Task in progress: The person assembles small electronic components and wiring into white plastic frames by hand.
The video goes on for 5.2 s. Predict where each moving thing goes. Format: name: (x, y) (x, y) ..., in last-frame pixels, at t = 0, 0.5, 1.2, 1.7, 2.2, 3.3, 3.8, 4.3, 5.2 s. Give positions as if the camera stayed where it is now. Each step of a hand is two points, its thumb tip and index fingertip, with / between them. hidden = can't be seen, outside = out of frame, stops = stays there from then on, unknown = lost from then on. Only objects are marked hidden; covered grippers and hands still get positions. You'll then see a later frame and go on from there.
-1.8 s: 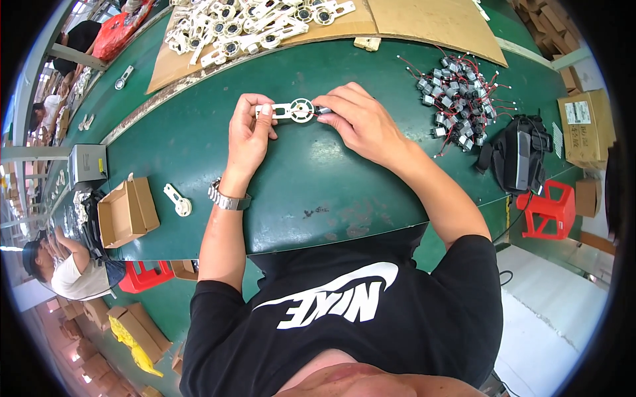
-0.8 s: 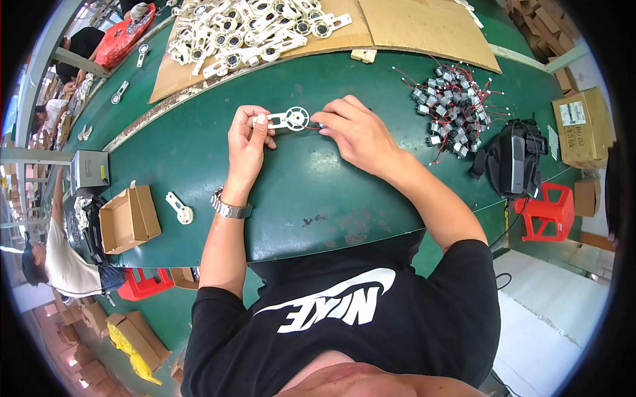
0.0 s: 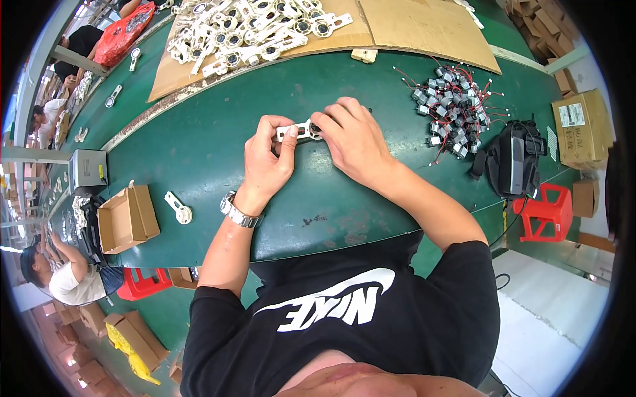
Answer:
white plastic frame: (300, 131) (301, 129) (300, 129) (307, 125) (310, 125) (312, 116) hidden hidden hidden
small motor with red and black wires: (315, 129) (314, 128) (316, 127) (321, 121) (325, 122) (324, 107) hidden hidden hidden
white plastic frame: (179, 208) (179, 208) (179, 208) (179, 208) (179, 208) (179, 208) (191, 179) (252, 121) (296, 110)
left hand: (293, 129)/(289, 127) (294, 128)/(287, 126) (292, 126)/(289, 123) (294, 128)/(289, 124) (301, 130)/(295, 124) (196, 183)/(200, 154) (186, 192)/(184, 178) (256, 132)/(247, 117) (302, 122)/(294, 104)
right hand: (325, 135)/(316, 120) (322, 137)/(319, 125) (323, 134)/(316, 121) (319, 138)/(310, 112) (320, 125)/(313, 119) (317, 104)/(322, 107) outside (427, 112)/(420, 99) (417, 120)/(412, 106)

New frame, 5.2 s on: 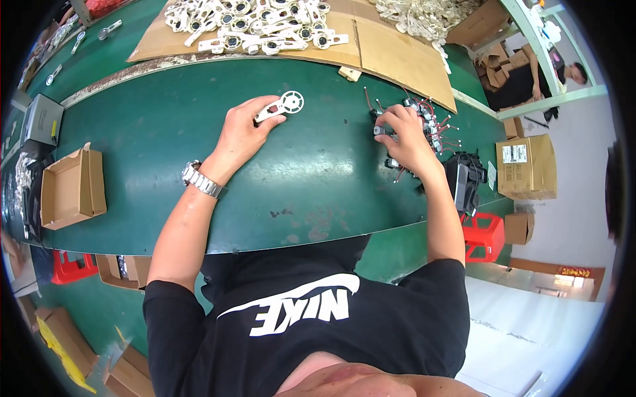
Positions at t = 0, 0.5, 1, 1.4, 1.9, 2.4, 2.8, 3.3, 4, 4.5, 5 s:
white plastic frame: (281, 106) (281, 108) (287, 114) (288, 115) (289, 119) (289, 121) (290, 123) (299, 128) (297, 126) (302, 128) (293, 114)
small motor with red and black wires: (382, 130) (337, 96) (322, 108) (326, 104) (310, 115) (298, 122) (302, 123) (307, 127) (305, 125) (308, 127) (306, 117)
left hand: (283, 119)/(279, 100) (281, 120)/(280, 99) (283, 125)/(285, 103) (283, 127)/(285, 105) (284, 131)/(288, 112) (286, 134)/(287, 115) (286, 135)/(289, 116) (291, 137)/(295, 120) (291, 136)/(294, 120) (294, 137)/(299, 120) (291, 125)/(277, 86)
right hand: (382, 138)/(382, 125) (335, 106)/(334, 90) (321, 118)/(321, 101) (323, 115)/(323, 97) (311, 121)/(309, 106) (311, 126)/(303, 112) (310, 128)/(303, 115) (305, 137)/(299, 117) (304, 131)/(299, 121) (303, 134)/(297, 117) (303, 114)/(300, 110)

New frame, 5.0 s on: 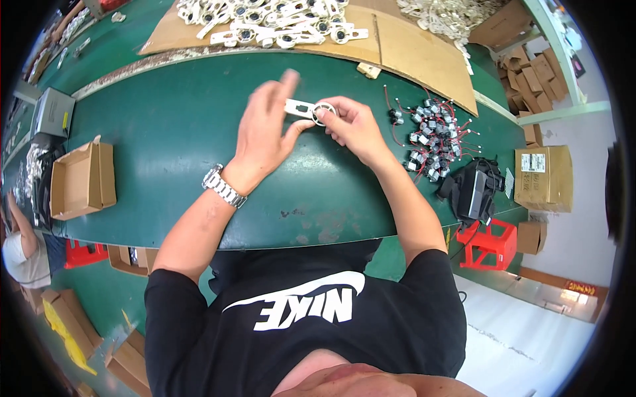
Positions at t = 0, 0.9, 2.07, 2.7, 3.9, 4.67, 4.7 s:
white plastic frame: (310, 111) (248, 71) hidden hidden hidden hidden hidden
small motor with red and black wires: (323, 114) (266, 76) hidden hidden hidden hidden hidden
pile of white frames fitted with motors: (268, 20) (268, 20) (268, 20) outside outside outside outside
left hand: (307, 122)/(293, 81) (257, 90)/(266, 93) (269, 80)/(220, 55) (298, 15)/outside (307, 20)/(319, 15) outside outside
right hand: (320, 111)/(317, 106) (269, 68)/(259, 68) (311, 56)/(314, 38) (351, 95)/(369, 71) (334, 105)/(339, 91) (473, 61)/(475, 66) (470, 62)/(475, 67)

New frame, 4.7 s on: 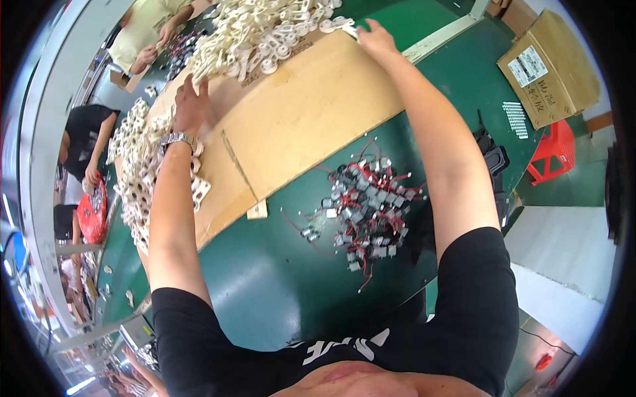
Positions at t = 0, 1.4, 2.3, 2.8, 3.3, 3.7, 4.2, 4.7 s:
bunch of empty white plastic frames: hidden (237, 60) (241, 62) (232, 119) (238, 151) (231, 203) (246, 268) (230, 281)
left hand: (198, 83)/(182, 79) (201, 83)/(185, 91) (185, 67)/(181, 72) (208, 87)/(209, 82) (202, 112)/(213, 109) (193, 178)/(203, 167) (220, 269)/(211, 265) (176, 304)/(171, 292)
right hand: (344, 25)/(357, 18) (322, 28)/(322, 14) (272, 15)/(291, 7) (212, 86)/(225, 66) (212, 133)/(225, 104) (207, 221)/(219, 173) (247, 292)/(237, 256) (238, 311)/(223, 281)

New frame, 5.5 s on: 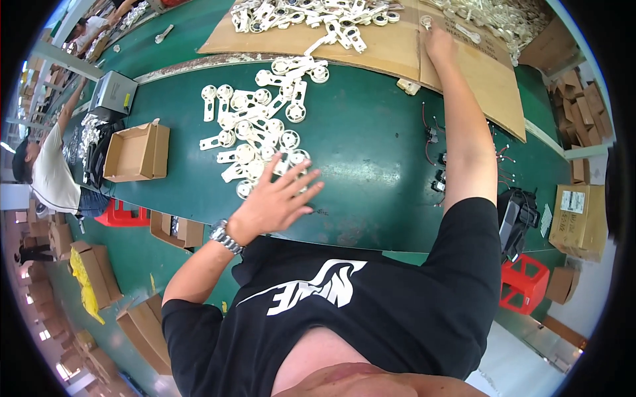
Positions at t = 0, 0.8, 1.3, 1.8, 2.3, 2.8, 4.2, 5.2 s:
bunch of empty white plastic frames: (260, 129) (237, 112) stops
white plastic frame: (427, 23) (336, 107) (355, 128) (345, 121) (341, 89) (334, 90) (342, 95) (356, 108)
small motor with red and black wires: (432, 136) (432, 136) (434, 134) (448, 116) (452, 106) (448, 109) (377, 119) (366, 121)
left hand: (309, 210)/(322, 184) (273, 166)/(283, 157) (358, 129)/(365, 107) (346, 125)/(347, 112) (344, 97)/(353, 97) (336, 95)/(347, 94) (330, 92)/(347, 91) (355, 120)/(354, 103)
right hand: (429, 33)/(432, 26) (349, 114)/(350, 104) (430, 139)/(435, 125) (447, 116)/(456, 112) (450, 105)/(458, 102) (442, 104)/(448, 102) (368, 127)/(371, 110) (366, 130)/(368, 119)

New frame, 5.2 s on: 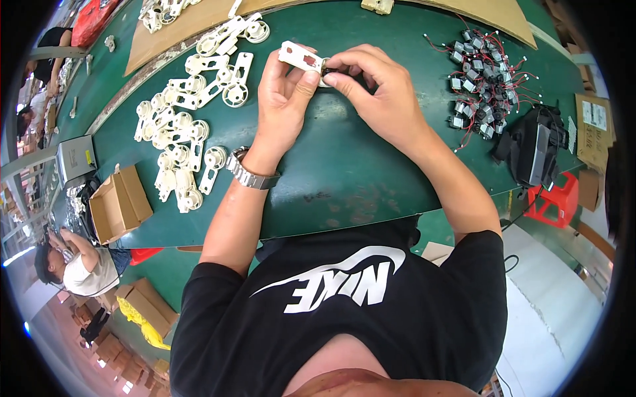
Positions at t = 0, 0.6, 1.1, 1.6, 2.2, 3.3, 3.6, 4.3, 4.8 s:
white plastic frame: (306, 61) (309, 64) (311, 63) (317, 57) (319, 63) (321, 65) (328, 67) (325, 12) hidden
small motor with red and black wires: (329, 70) (334, 69) (331, 67) (338, 65) (340, 70) (342, 68) (348, 70) (345, 75) (347, 54)
white plastic frame: (237, 83) (237, 83) (237, 83) (237, 83) (237, 83) (237, 83) (237, 83) (253, 82) (264, 82)
left hand: (316, 73)/(306, 52) (316, 73)/(307, 54) (314, 74)/(308, 51) (312, 69)/(319, 52) (309, 72)/(315, 51) (302, 65)/(305, 53) (311, 69)/(313, 54) (262, 70)/(244, 56) (282, 86)/(258, 73)
right hand: (334, 80)/(332, 65) (338, 78)/(331, 60) (329, 79)/(324, 53) (341, 63)/(321, 51) (337, 66)/(327, 55) (336, 72)/(330, 60) (340, 71)/(333, 61) (340, 5)/(337, 10) (351, 67)/(343, 50)

